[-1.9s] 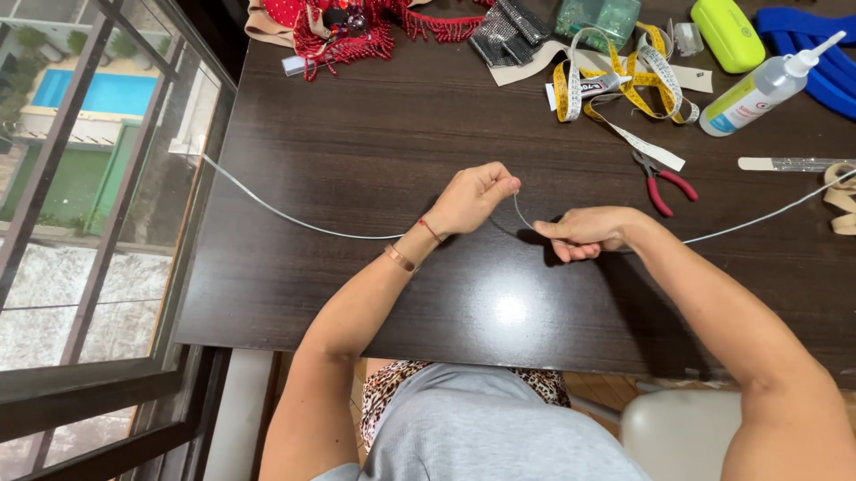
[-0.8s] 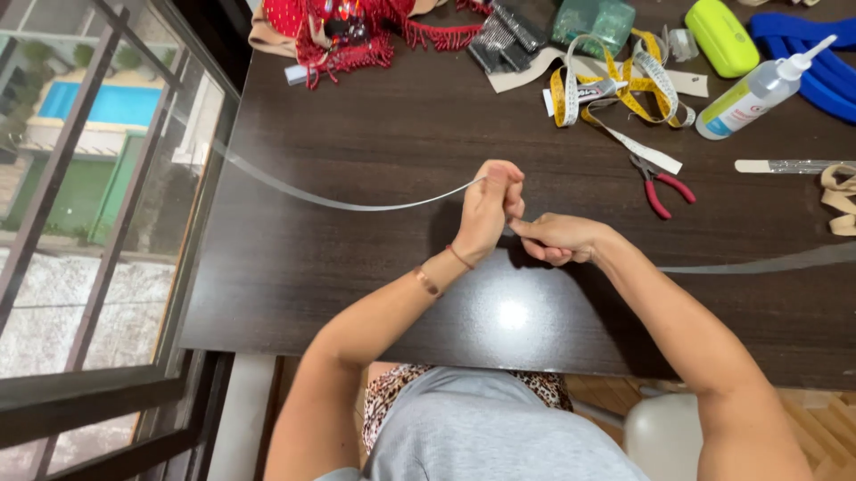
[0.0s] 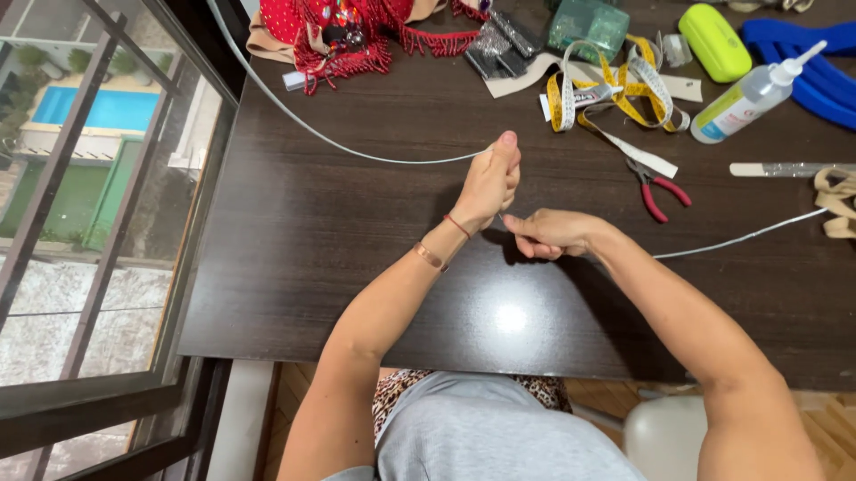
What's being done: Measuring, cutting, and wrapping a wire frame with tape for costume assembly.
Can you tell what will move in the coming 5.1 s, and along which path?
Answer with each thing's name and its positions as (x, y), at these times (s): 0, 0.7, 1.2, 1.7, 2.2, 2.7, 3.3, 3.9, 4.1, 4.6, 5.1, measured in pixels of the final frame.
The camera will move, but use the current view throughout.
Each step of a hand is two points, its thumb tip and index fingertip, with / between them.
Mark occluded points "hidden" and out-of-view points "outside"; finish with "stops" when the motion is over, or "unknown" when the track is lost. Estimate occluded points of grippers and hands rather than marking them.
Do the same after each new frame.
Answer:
long silver metal wire: (500, 148) (498, 141) (488, 146) (501, 149) (499, 148) (498, 141) (473, 134) (460, 133) (457, 138) stops
left hand: (507, 128)/(511, 169) (504, 122)/(508, 161) (493, 127)/(496, 167) (508, 133)/(509, 170) (506, 132)/(505, 170) (504, 126)/(502, 165) (477, 117)/(482, 154) (461, 116)/(475, 147) (457, 121)/(472, 150) (455, 126)/(467, 154) (455, 128)/(468, 154)
right hand: (501, 216)/(528, 255) (503, 222)/(539, 260) (504, 232)/(538, 263) (498, 242)/(539, 268) (499, 246)/(544, 269) (509, 244)/(553, 265) (544, 242)/(567, 260) (624, 204)/(588, 200) (618, 202)/(586, 205) (597, 198)/(570, 218) (594, 209)/(563, 227)

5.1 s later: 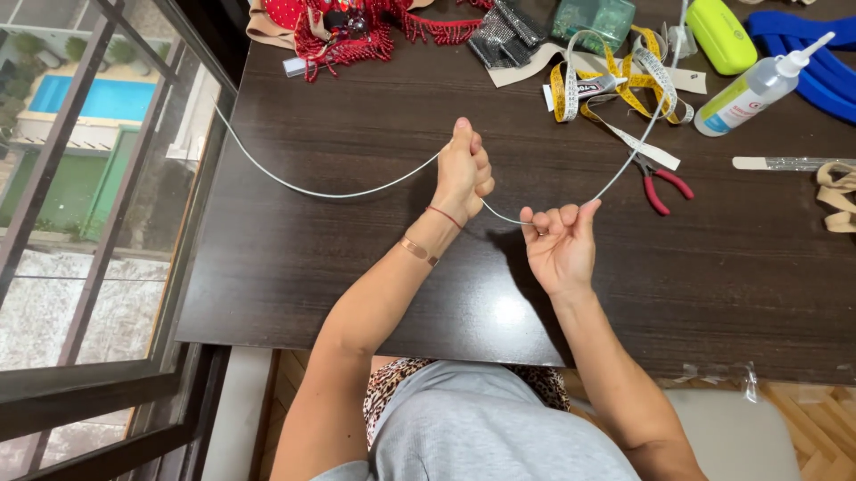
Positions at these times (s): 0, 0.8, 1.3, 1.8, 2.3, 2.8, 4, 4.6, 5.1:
long silver metal wire: (460, 136) (457, 141) (459, 147) (459, 147) (462, 146) (469, 150) (483, 129) (522, 84) (538, 103)
left hand: (461, 120)/(474, 146) (457, 124)/(467, 154) (461, 131)/(471, 162) (462, 131)/(469, 164) (466, 129)/(468, 163) (473, 135)/(473, 170) (469, 127)/(487, 152) (441, 139)/(448, 116) (445, 134)/(461, 115)
right hand: (599, 204)/(567, 222) (619, 184)/(599, 220) (615, 190)/(598, 220) (605, 193)/(590, 232) (602, 193)/(599, 233) (611, 190)/(605, 228) (621, 186)/(607, 226) (596, 188)/(572, 206) (574, 190)/(556, 221)

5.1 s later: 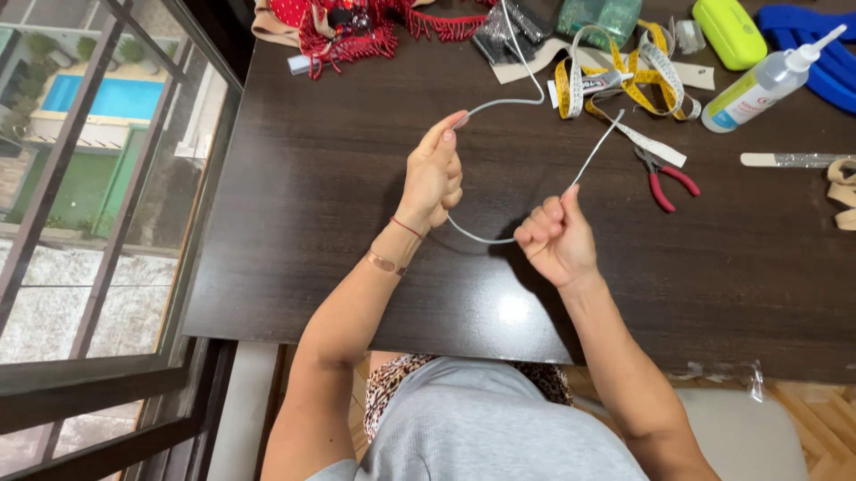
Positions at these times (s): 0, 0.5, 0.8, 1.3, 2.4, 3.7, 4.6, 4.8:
long silver metal wire: (542, 100) (547, 109) (535, 100) (523, 95) (541, 124) (552, 124) (560, 154) (559, 154)
left hand: (448, 131)/(464, 112) (450, 131)/(466, 113) (438, 126)/(454, 108) (428, 122)/(442, 105) (445, 135)/(461, 122) (451, 133)/(469, 119) (459, 143)/(478, 133) (456, 142)/(476, 131)
right hand: (578, 188)/(559, 219) (580, 188)/(563, 227) (574, 193)/(541, 207) (549, 203)/(551, 187) (593, 177)/(587, 175) (566, 193)/(553, 235) (566, 191)/(556, 232) (577, 187)/(563, 226)

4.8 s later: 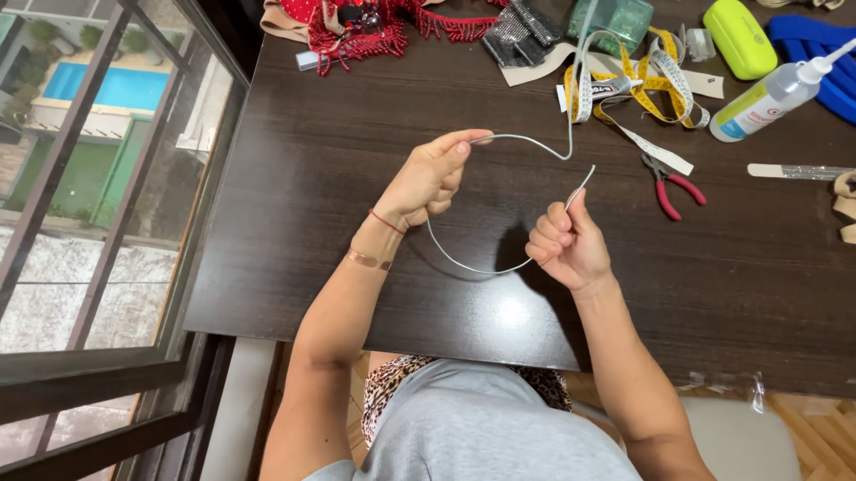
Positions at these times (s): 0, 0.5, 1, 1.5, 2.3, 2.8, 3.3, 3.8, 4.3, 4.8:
long silver metal wire: (567, 158) (565, 168) (561, 177) (561, 195) (531, 194) (528, 157) (501, 168) (528, 184) (540, 206) (542, 204)
left hand: (464, 143)/(485, 132) (465, 150)/(485, 139) (466, 153)/(487, 144) (465, 156)/(485, 152) (483, 206)/(499, 203) (419, 122)/(423, 113) (504, 163)/(507, 183) (526, 175)/(539, 197) (538, 200)/(549, 219) (538, 195)/(548, 216)
right hand: (584, 192)/(569, 231) (568, 196)/(565, 239) (575, 193)/(570, 237) (594, 176)/(568, 162) (550, 186)/(543, 171) (543, 183)/(535, 177) (529, 199)/(537, 178) (617, 219)/(573, 194) (633, 238)/(585, 225) (636, 229)/(588, 224)

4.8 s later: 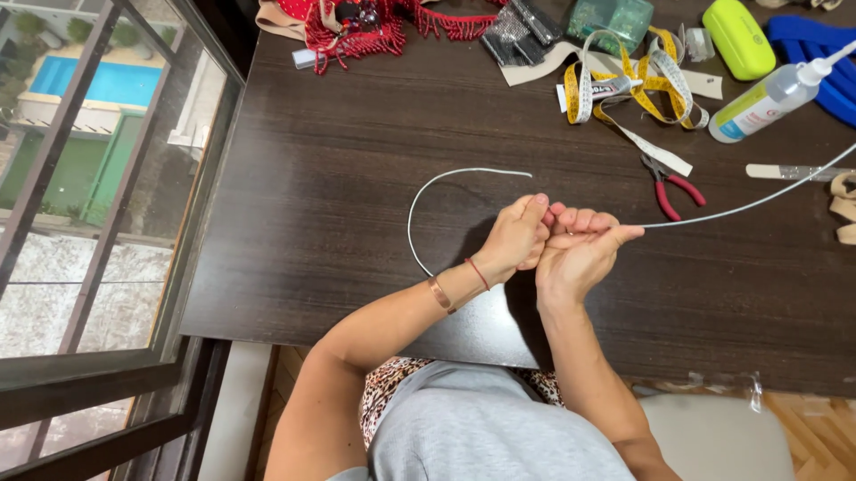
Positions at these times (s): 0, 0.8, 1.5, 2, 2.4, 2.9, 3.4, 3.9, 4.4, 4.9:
long silver metal wire: (546, 206) (520, 183) (493, 145) (490, 126) (493, 126) (483, 121) (480, 119) (473, 122) (470, 118) (476, 124)
left hand: (541, 196)/(551, 218) (520, 175)/(527, 197) (494, 138)/(499, 157) (490, 119)/(498, 139) (493, 118)/(498, 137) (483, 114)/(489, 133) (479, 113)/(485, 133) (473, 115)/(476, 135) (470, 112)/(474, 131) (475, 119)/(478, 141)
right hand: (641, 232)/(592, 226) (643, 220)/(592, 224) (610, 159)/(557, 180) (606, 139)/(561, 150) (603, 134)/(561, 157) (612, 135)/(567, 154) (606, 131)/(562, 161) (601, 132)/(567, 168) (613, 133)/(578, 165) (634, 136)/(596, 167)

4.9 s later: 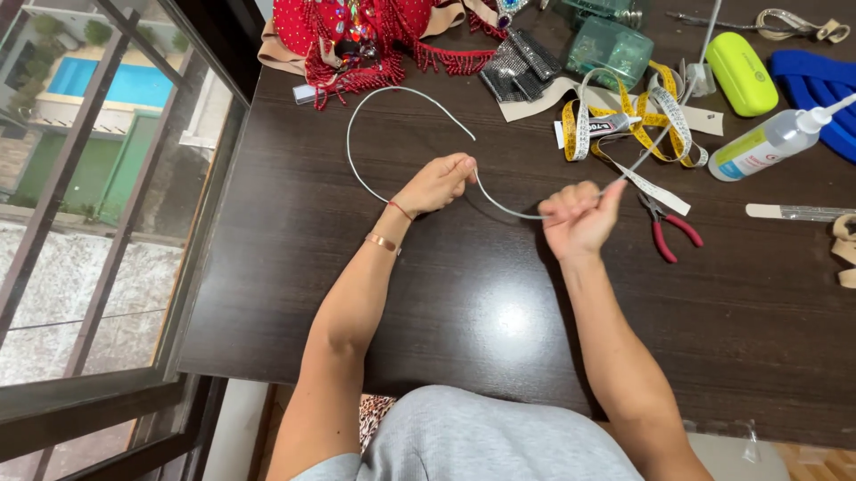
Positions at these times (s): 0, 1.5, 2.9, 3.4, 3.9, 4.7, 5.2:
long silver metal wire: (471, 164) (456, 123) (453, 124) (449, 121) (452, 122) (479, 57) (493, 69)
left hand: (469, 159)/(473, 180) (456, 128)/(474, 135) (455, 130)/(469, 139) (449, 129)/(463, 138) (450, 126)/(463, 138) (447, 125)/(445, 98) (448, 120)/(457, 100)
right hand: (628, 181)/(590, 210) (615, 192)/(571, 216) (602, 186)/(578, 227) (600, 183)/(575, 219) (582, 185)/(566, 230) (603, 170)/(575, 194) (588, 185)/(560, 224)

